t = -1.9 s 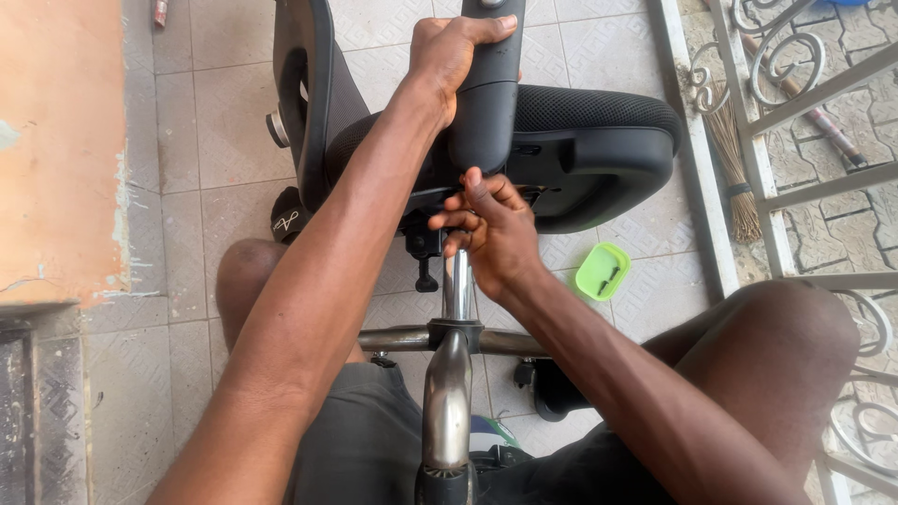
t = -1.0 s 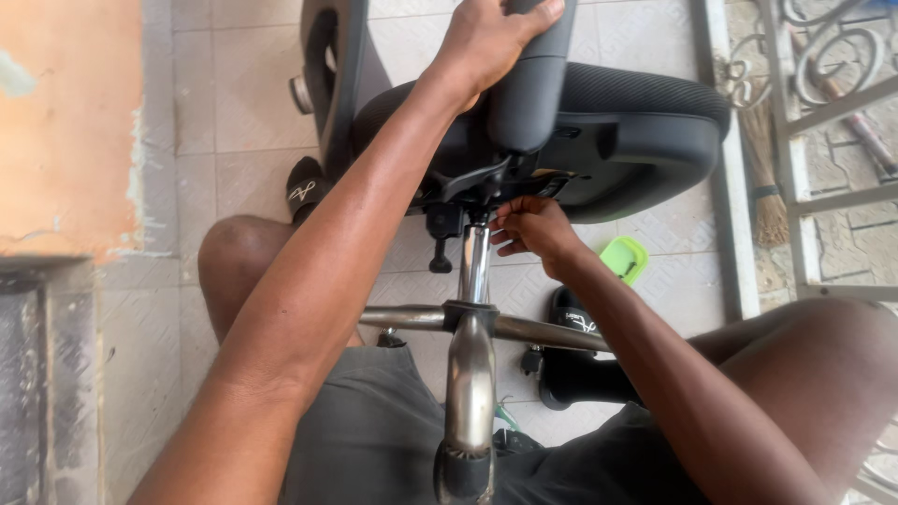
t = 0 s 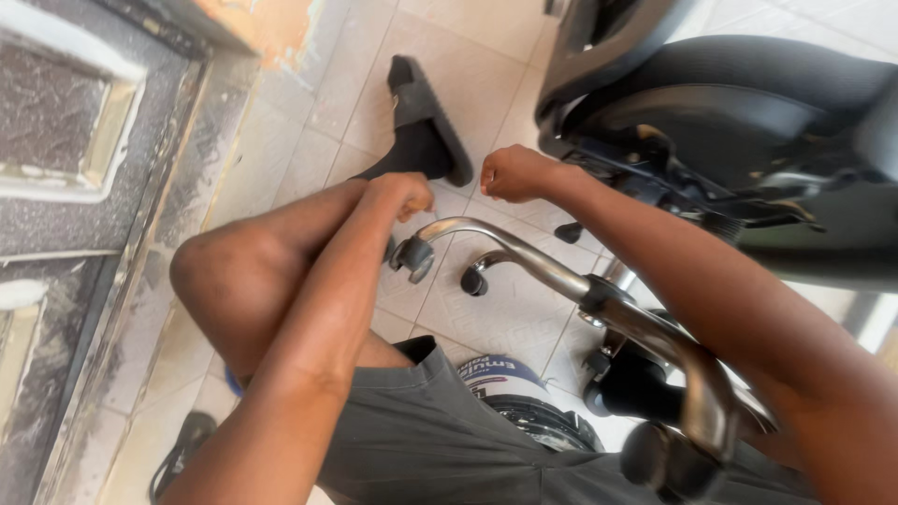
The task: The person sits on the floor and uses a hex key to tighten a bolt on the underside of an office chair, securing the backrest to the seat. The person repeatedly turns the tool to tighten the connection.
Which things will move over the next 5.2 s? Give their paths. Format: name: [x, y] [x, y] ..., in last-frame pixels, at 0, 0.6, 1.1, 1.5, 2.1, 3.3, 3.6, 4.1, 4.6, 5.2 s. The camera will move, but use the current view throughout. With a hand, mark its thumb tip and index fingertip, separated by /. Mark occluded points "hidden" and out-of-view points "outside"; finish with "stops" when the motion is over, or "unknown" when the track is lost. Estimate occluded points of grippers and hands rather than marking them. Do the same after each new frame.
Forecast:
silver hex key: hidden [446, 179] [468, 191] [493, 206] [497, 224] [475, 228] stops
black office chair: [709, 175] [709, 175] [709, 175] [709, 175] [709, 175] [479, 204] [469, 204] stops
left hand: [431, 207]/[422, 209] [451, 166]/[438, 162] [459, 161]/[452, 178] [503, 169]/[496, 181] [494, 208]/[491, 225] [529, 43]/[526, 49] [530, 46]/[526, 48] [524, 42]/[525, 50] [524, 46]/[522, 50] [525, 49]/[518, 43]
right hand: [486, 189]/[487, 189] [484, 160]/[485, 158] [489, 181]/[489, 180] [489, 194]/[491, 209] [500, 232]/[499, 254] [483, 236]/[470, 248] [481, 240]/[470, 251] [486, 238]/[473, 248] [484, 242]/[467, 241] [484, 230]/[464, 236]

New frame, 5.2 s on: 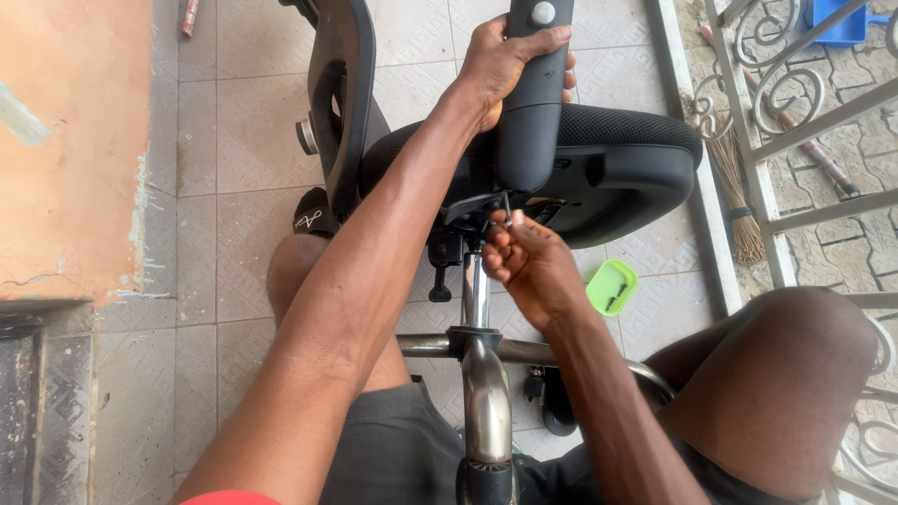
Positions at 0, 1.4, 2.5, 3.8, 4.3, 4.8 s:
left hand: [567, 37]/[557, 34] [567, 38]/[565, 44] stops
right hand: [518, 214]/[497, 221] [518, 221]/[497, 226] [492, 229]/[484, 238] [513, 208]/[504, 232] [512, 209]/[505, 227] [498, 206]/[497, 215]

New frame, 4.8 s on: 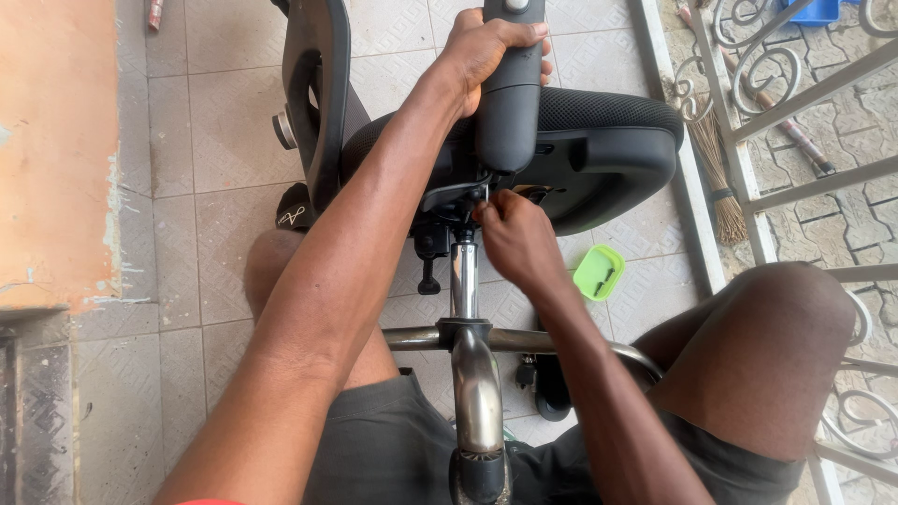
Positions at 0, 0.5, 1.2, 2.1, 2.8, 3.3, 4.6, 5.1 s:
left hand: [543, 34]/[538, 34] [483, 119]/[442, 121] [511, 204]/[481, 250] [508, 222]/[467, 255] [505, 219]/[509, 219] [499, 214]/[479, 231] [514, 209]/[518, 235] [503, 52]/[467, 45]
right hand: [481, 197]/[481, 207] [483, 216]/[493, 219] [505, 208]/[495, 214] [487, 223]/[491, 223] [495, 232]/[507, 222] [505, 193]/[506, 209] [509, 223]/[491, 248] [502, 215]/[503, 244]

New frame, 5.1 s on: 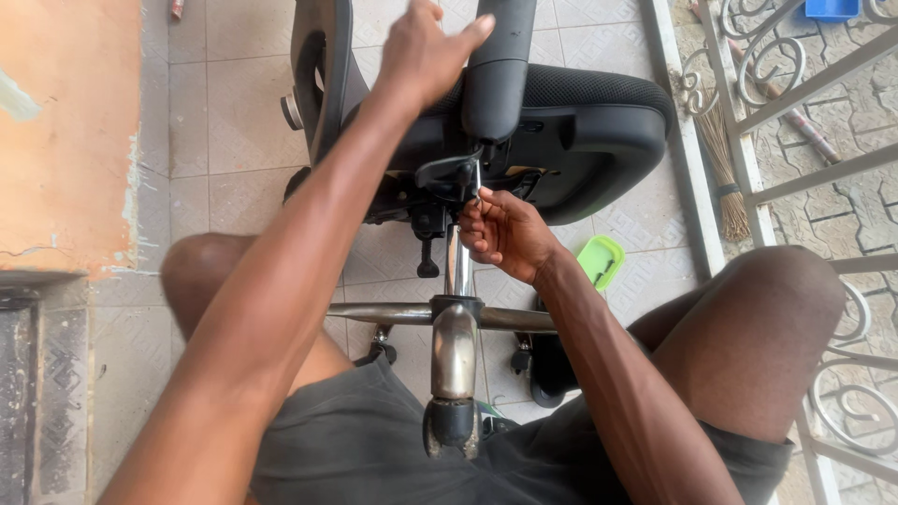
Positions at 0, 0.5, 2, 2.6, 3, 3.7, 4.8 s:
left hand: [486, 29]/[453, 24] [514, 13]/[511, 14] [505, 22]/[498, 41] stops
right hand: [483, 188]/[483, 216] [472, 186]/[470, 214] [468, 200]/[466, 209] [471, 188]/[460, 195] [454, 195]/[447, 207] [487, 185]/[484, 191] [462, 180]/[460, 197]

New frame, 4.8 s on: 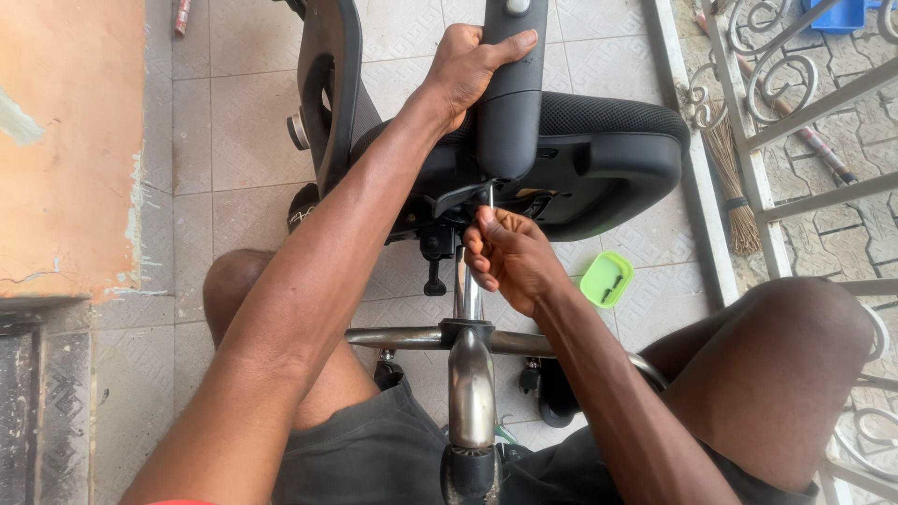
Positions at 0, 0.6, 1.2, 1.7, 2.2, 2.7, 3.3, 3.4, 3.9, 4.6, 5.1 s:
right hand: [482, 206]/[481, 224] [499, 211]/[482, 232] [502, 199]/[479, 223] [491, 205]/[497, 212] [486, 210]/[484, 219] [503, 222]/[497, 199] [496, 203]/[484, 219] [494, 212]/[497, 226] [493, 198]/[483, 220] [490, 204]/[484, 224] [485, 219]/[494, 229]

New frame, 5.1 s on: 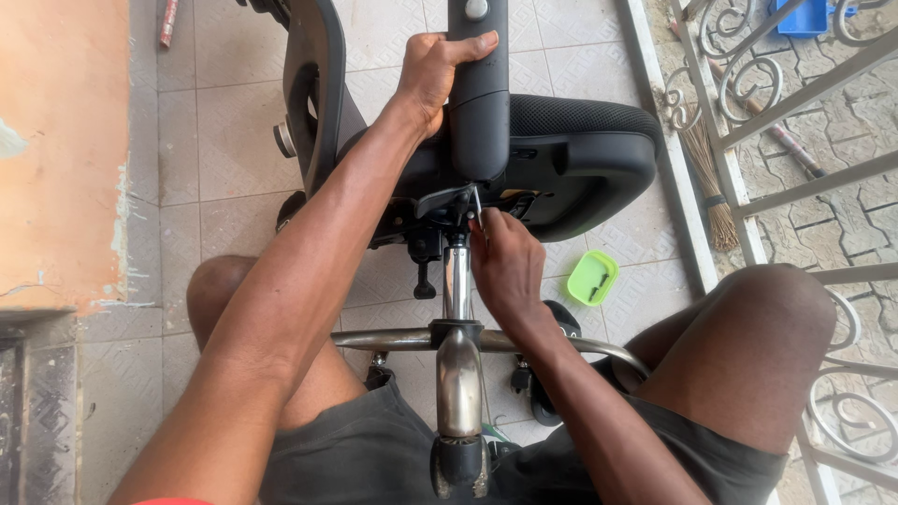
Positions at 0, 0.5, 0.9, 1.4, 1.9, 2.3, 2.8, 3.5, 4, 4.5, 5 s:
right hand: [471, 221]/[480, 231] [486, 210]/[478, 239] [482, 207]/[478, 237] [484, 210]/[482, 238] [470, 218]/[469, 230] [474, 216]/[463, 225] [466, 213]/[480, 218] [498, 202]/[468, 211] [440, 220]/[460, 227] [476, 231]/[492, 234] [485, 209]/[480, 235]

